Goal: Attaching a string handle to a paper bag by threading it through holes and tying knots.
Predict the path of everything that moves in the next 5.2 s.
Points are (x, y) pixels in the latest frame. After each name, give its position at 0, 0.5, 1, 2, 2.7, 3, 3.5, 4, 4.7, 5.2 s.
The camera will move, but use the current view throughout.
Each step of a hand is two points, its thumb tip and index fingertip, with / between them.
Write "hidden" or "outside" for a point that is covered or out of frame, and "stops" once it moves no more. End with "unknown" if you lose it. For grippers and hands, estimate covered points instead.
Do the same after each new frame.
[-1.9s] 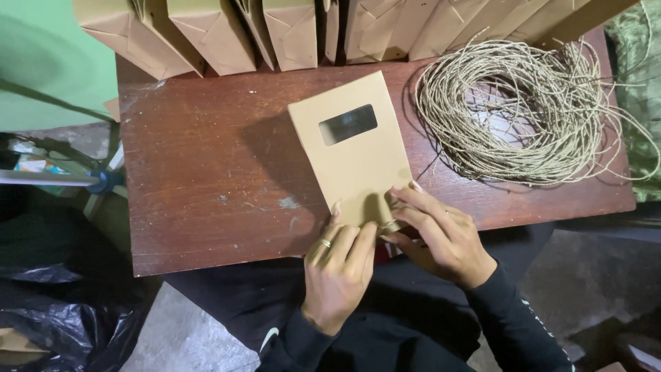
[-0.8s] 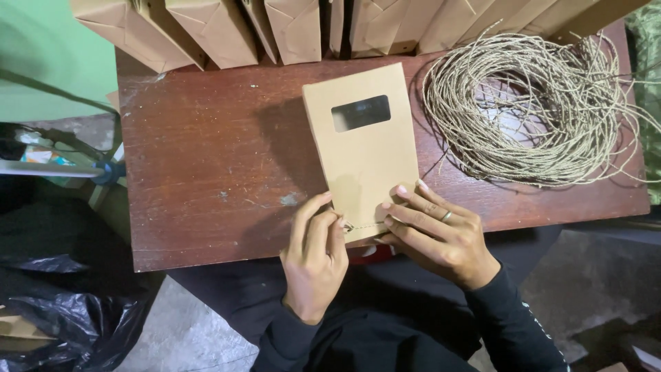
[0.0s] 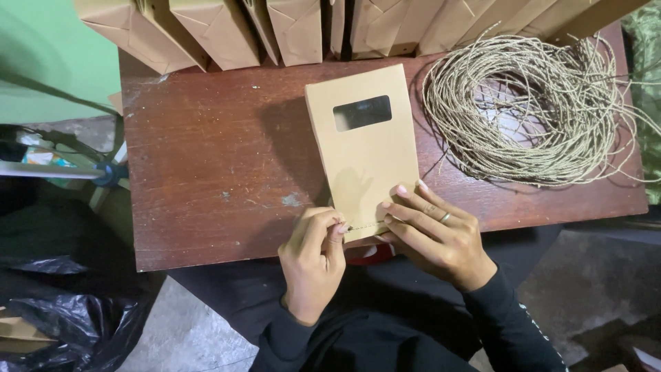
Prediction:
short twine handle: (358, 227) (350, 224) (350, 222) (359, 221) (367, 223) stops
left hand: (336, 220)/(339, 224) (340, 217)/(341, 220) (353, 222)/(345, 221) (345, 226)/(350, 221) (338, 232)/(356, 228) (349, 224)/(359, 231) (356, 224)/(359, 232) (354, 224)/(360, 229) (339, 232)/(360, 227) (346, 227)/(360, 228)
right hand: (382, 229)/(385, 223) (357, 236)/(359, 225) (354, 218)/(358, 224) (360, 223)/(365, 218) (366, 236)/(375, 231) (374, 237)/(380, 231) (378, 235)/(387, 233) (373, 239)/(379, 230) (372, 239)/(375, 237) (368, 237)/(372, 232)

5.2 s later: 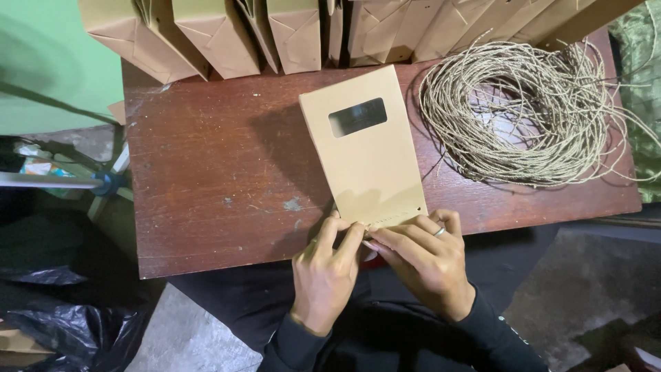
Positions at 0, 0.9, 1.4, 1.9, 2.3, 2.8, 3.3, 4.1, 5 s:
short twine handle: (372, 227) (371, 231) (372, 233) (374, 228) (375, 226) (389, 223) (404, 208) (401, 211) (395, 208)
left hand: (347, 229)/(360, 229) (361, 228)/(358, 234) (343, 238)/(359, 230) (357, 237)/(363, 232) (360, 219)/(362, 221) (370, 215)/(372, 227) (387, 208)/(377, 226) (382, 211)/(377, 229) (376, 212)/(379, 224)
right hand: (368, 237)/(373, 233) (380, 235)/(387, 236) (383, 237)/(389, 236) (386, 231)/(390, 233) (386, 232)/(393, 237) (388, 233)/(400, 239) (407, 225)/(414, 221) (413, 216)/(413, 217) (398, 221)/(397, 214)

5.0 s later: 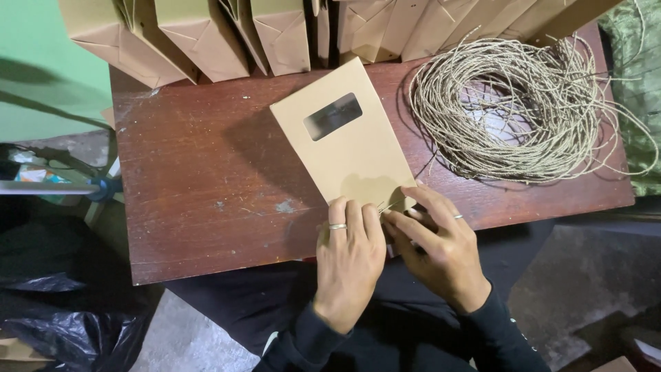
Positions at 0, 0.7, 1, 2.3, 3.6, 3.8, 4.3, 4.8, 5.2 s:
brown paper bag with window: (348, 146) (344, 145) (343, 145) (342, 145) (345, 145) (345, 149) (370, 178) (389, 200) (392, 218)
short twine handle: (385, 209) (385, 204) (385, 201) (379, 208) (370, 213) (368, 221) (378, 252) (383, 278) (394, 298)
left hand: (366, 213)/(370, 225) (363, 211)/(366, 220) (356, 212)/(366, 220) (363, 220)/(366, 210) (366, 209)/(361, 218) (363, 213)/(355, 222) (366, 237)/(355, 259) (350, 262)/(337, 285) (356, 278)/(345, 290)
right hand: (389, 222)/(388, 215) (395, 215)/(394, 206) (399, 201)/(397, 190) (387, 202)/(387, 199) (381, 225)/(382, 214) (389, 223)/(386, 222) (409, 249)/(400, 243) (421, 275)/(425, 266) (435, 291)/(434, 275)

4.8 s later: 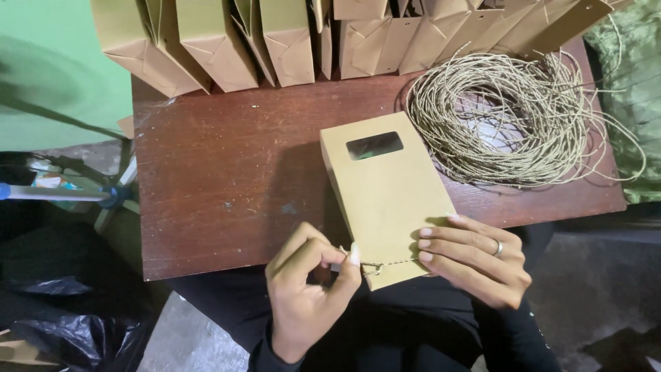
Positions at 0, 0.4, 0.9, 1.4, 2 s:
brown paper bag with window: (387, 196) (389, 212) (390, 223) (388, 236) (425, 264)
short twine handle: (380, 266) (389, 282) (429, 285) (414, 304) (496, 289)
left hand: (350, 251)/(337, 272) (355, 263)/(345, 274) (404, 308)/(418, 296) (405, 337)/(400, 317) (359, 287)/(324, 222)
right hand: (417, 266)/(420, 257) (429, 280)/(428, 264) (446, 293)/(440, 272) (451, 313)/(441, 289) (568, 281)/(540, 261)

